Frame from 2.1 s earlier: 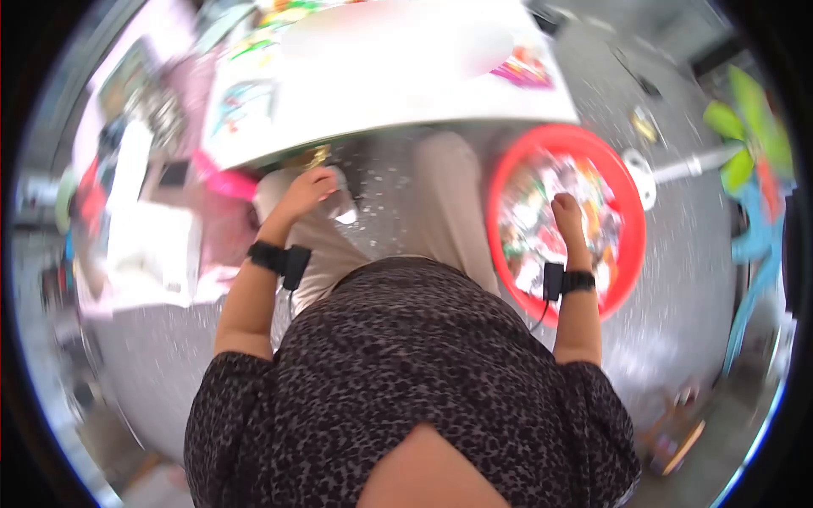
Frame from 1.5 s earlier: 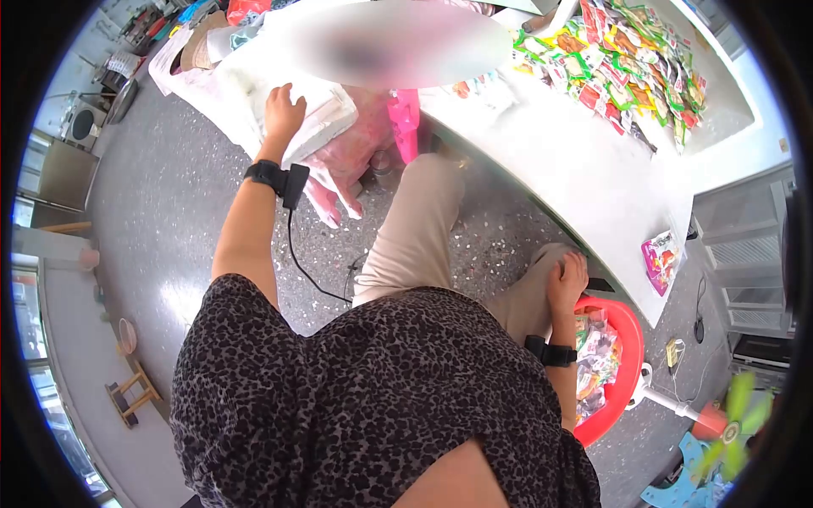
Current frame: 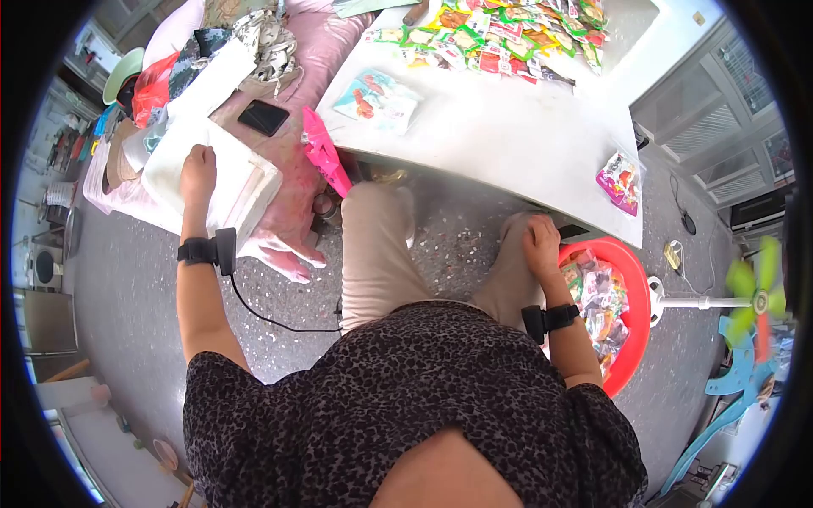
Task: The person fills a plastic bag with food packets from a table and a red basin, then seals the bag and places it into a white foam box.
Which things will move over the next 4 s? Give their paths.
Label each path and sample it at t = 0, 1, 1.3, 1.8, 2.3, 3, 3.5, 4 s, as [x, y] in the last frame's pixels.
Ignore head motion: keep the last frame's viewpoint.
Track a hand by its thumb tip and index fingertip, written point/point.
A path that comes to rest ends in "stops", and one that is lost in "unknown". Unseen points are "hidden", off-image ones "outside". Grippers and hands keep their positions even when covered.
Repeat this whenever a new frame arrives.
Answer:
clear zip plastic bag: [213, 171] [474, 185] [481, 187] [476, 177] [464, 120] [456, 123] [453, 118] [454, 115]
red and white snack packet: hidden [497, 63] [497, 63] [497, 63] [497, 63] [497, 63] [502, 73] [520, 116]
left hand: [210, 149]/[206, 155] [496, 168]/[496, 172] [504, 167]/[504, 172] [498, 169]/[493, 171] [484, 148]/[483, 142] [480, 153]/[481, 149] stops
right hand: [529, 233]/[530, 222] [503, 173]/[492, 170] [508, 176]/[499, 169] [508, 165]/[497, 160] [495, 136]/[487, 135] [515, 83]/[515, 82] [511, 91]/[514, 89] [538, 90]/[539, 89]

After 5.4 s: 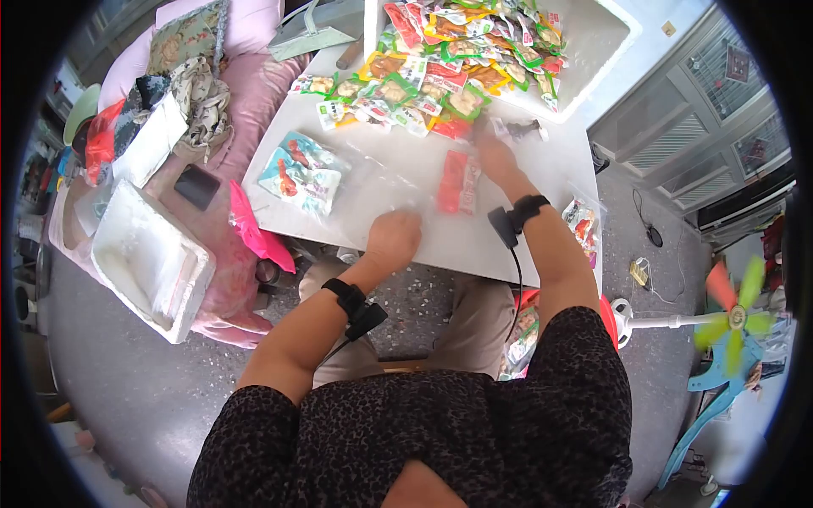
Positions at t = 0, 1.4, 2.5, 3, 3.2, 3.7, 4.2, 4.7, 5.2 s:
clear zip plastic bag: [384, 190] [380, 190] [380, 200] [391, 212] [396, 216] [410, 227] [389, 213] stops
red and white snack packet: [457, 183] [443, 222] [449, 232] [475, 253] [473, 256] [425, 234] [384, 216] stops
red and white snack packet: [481, 135] [458, 185] [458, 185] [458, 185] [458, 185] [458, 185] [449, 196] [451, 189] [448, 179]
left hand: [415, 228]/[414, 225] [414, 229]/[413, 226] [420, 226]/[414, 222] [431, 231]/[422, 230] [432, 239]/[427, 236] [460, 257]/[455, 249] [420, 232]/[418, 228] [422, 234]/[420, 230] [426, 234]/[423, 232]
right hand: [483, 147]/[480, 137] [460, 222]/[463, 215] [480, 204]/[481, 204] [513, 246]/[511, 248] [508, 249]/[505, 251] [457, 249]/[451, 243] [468, 223]/[467, 215] [477, 207]/[493, 197] [445, 219]/[453, 209]

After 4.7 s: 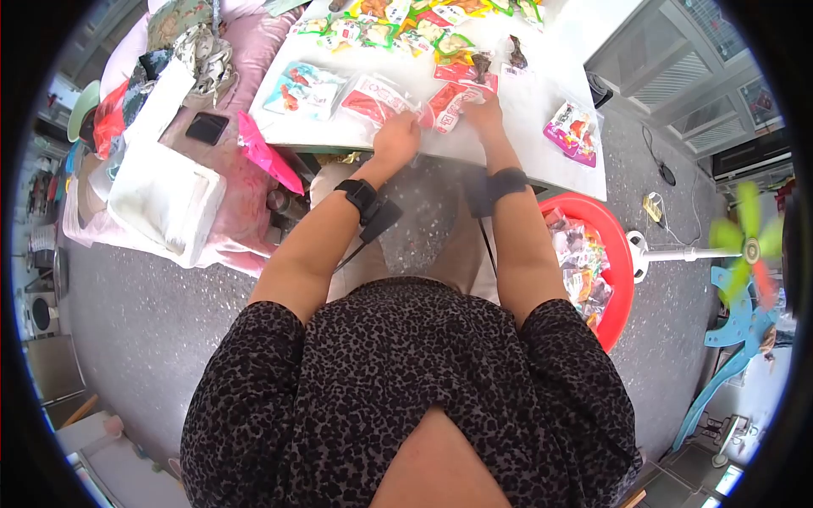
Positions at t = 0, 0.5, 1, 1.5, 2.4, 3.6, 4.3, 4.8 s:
clear zip plastic bag: [381, 104] [380, 107] [377, 115] [376, 118] [375, 126] stops
red and white snack packet: [448, 105] [444, 96] [474, 134] [453, 151] [365, 130] [366, 137] [363, 132] [363, 132]
red and white snack packet: [465, 76] [465, 76] [465, 76] [465, 76] [465, 76] [455, 67] [478, 106] [484, 134]
left hand: [413, 123]/[412, 122] [417, 122]/[415, 123] [418, 120]/[417, 119] [421, 126]/[420, 121] [435, 125]/[437, 114] [424, 133]/[420, 132] stops
right hand: [465, 100]/[480, 93] [436, 113]/[443, 106] [506, 148]/[504, 137] [472, 146]/[470, 139] [412, 150]/[410, 135] [474, 77]/[475, 75] [492, 115]/[499, 106] [503, 137]/[521, 125]

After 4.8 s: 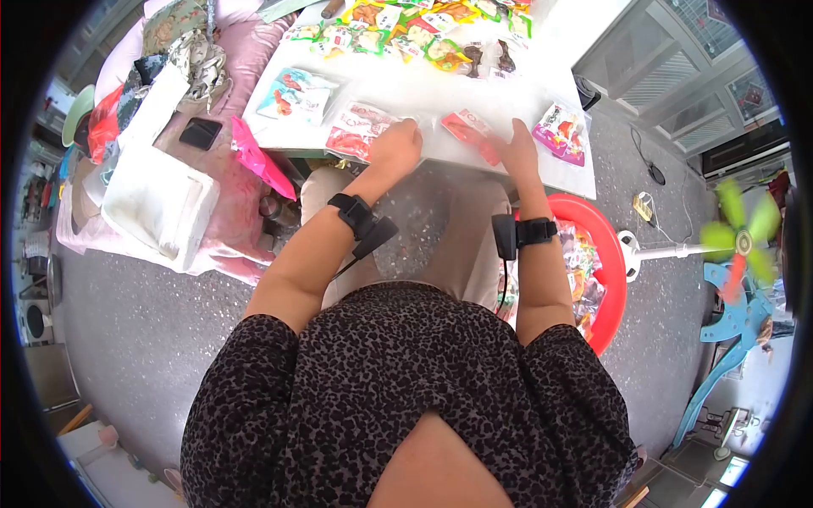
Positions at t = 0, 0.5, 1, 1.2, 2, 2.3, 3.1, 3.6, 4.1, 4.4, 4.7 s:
clear zip plastic bag: [368, 132] [374, 134] [373, 135] [380, 139] [387, 137] [386, 138] [416, 165] [482, 234] [581, 287] [575, 328] [565, 338]
red and white snack packet: [474, 136] [488, 125] [456, 166] [425, 145] [386, 131] [382, 132] hidden hidden hidden hidden hidden
left hand: [417, 131]/[411, 133] [422, 140]/[414, 141] [424, 147]/[419, 145] [430, 155]/[428, 149] [418, 185]/[423, 163] [409, 170]/[420, 153] [396, 131]/[414, 133] [456, 201]/[465, 203] [398, 205]/[400, 206] [391, 216]/[391, 213] [388, 219]/[388, 219]
right hand: [493, 138]/[510, 127] [498, 148]/[502, 142] [478, 164]/[475, 161] [453, 154]/[452, 149] [467, 139]/[463, 137] [487, 141]/[488, 138] [477, 161]/[477, 153] [513, 229]/[509, 221] [595, 289]/[594, 292] [585, 329]/[585, 332] [578, 341]/[578, 344]

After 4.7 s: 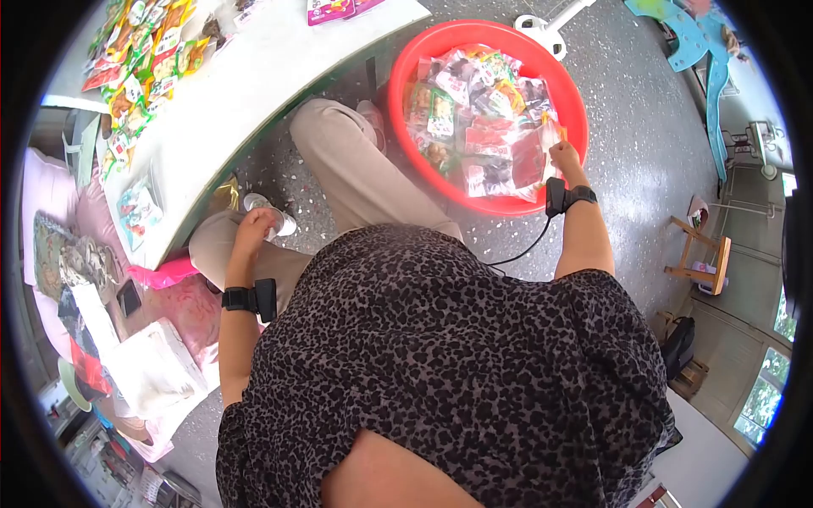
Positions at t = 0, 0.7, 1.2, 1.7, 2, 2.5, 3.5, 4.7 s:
clear zip plastic bag: [533, 155] [535, 132] [535, 132] hidden hidden hidden hidden hidden
clear zip plastic bag: hidden hidden hidden hidden hidden hidden [159, 379] [138, 377]
left hand: [270, 214]/[272, 213] [263, 217]/[267, 217] [216, 231]/[220, 227] [135, 348]/[130, 347] [164, 363]/[161, 365] [162, 367]/[162, 364] [147, 371]/[148, 373] [116, 370]/[117, 367]
right hand: [549, 148]/[551, 152] [521, 164]/[521, 164] [370, 90]/[368, 86] [275, 145]/[267, 137] stops

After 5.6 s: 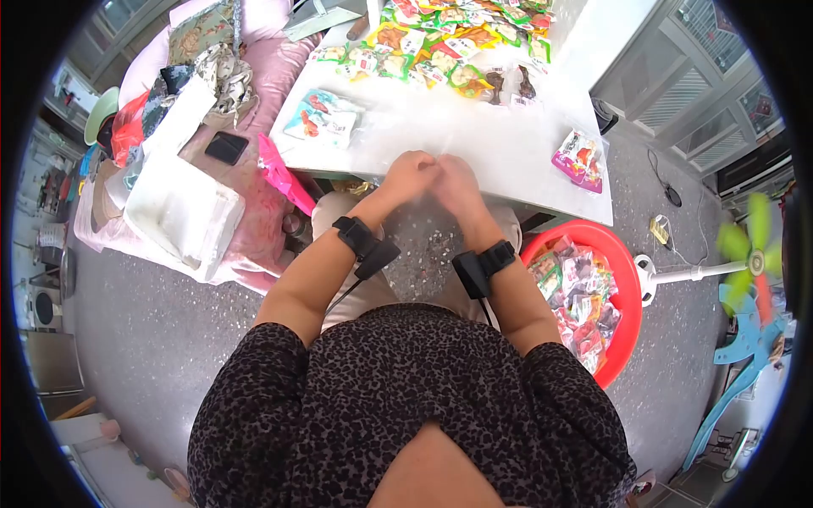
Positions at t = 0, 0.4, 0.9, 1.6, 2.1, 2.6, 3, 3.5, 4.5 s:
clear zip plastic bag: [409, 150] [402, 143] [398, 130] [397, 130] [396, 130] [404, 128] [404, 128] [402, 131] [411, 134]
green-edged snack packet: [465, 76] [465, 76] [465, 76] [465, 76] [467, 78] [488, 115] [493, 125] [494, 130] [425, 142]
left hand: [435, 170]/[432, 166] [429, 161]/[428, 164] [422, 151]/[418, 149] [429, 155]/[429, 149] [429, 158]/[429, 150] [429, 153]/[428, 153] [430, 153]/[429, 153] [431, 153]/[428, 150] [459, 150]/[453, 153]
right hand: [443, 159]/[436, 158] [442, 154]/[437, 157] [438, 150]/[435, 150] [479, 85]/[478, 85] [474, 85]/[476, 83] [485, 144]/[487, 137] [505, 113]/[522, 101] [520, 125]/[517, 123] [465, 148]/[463, 157]

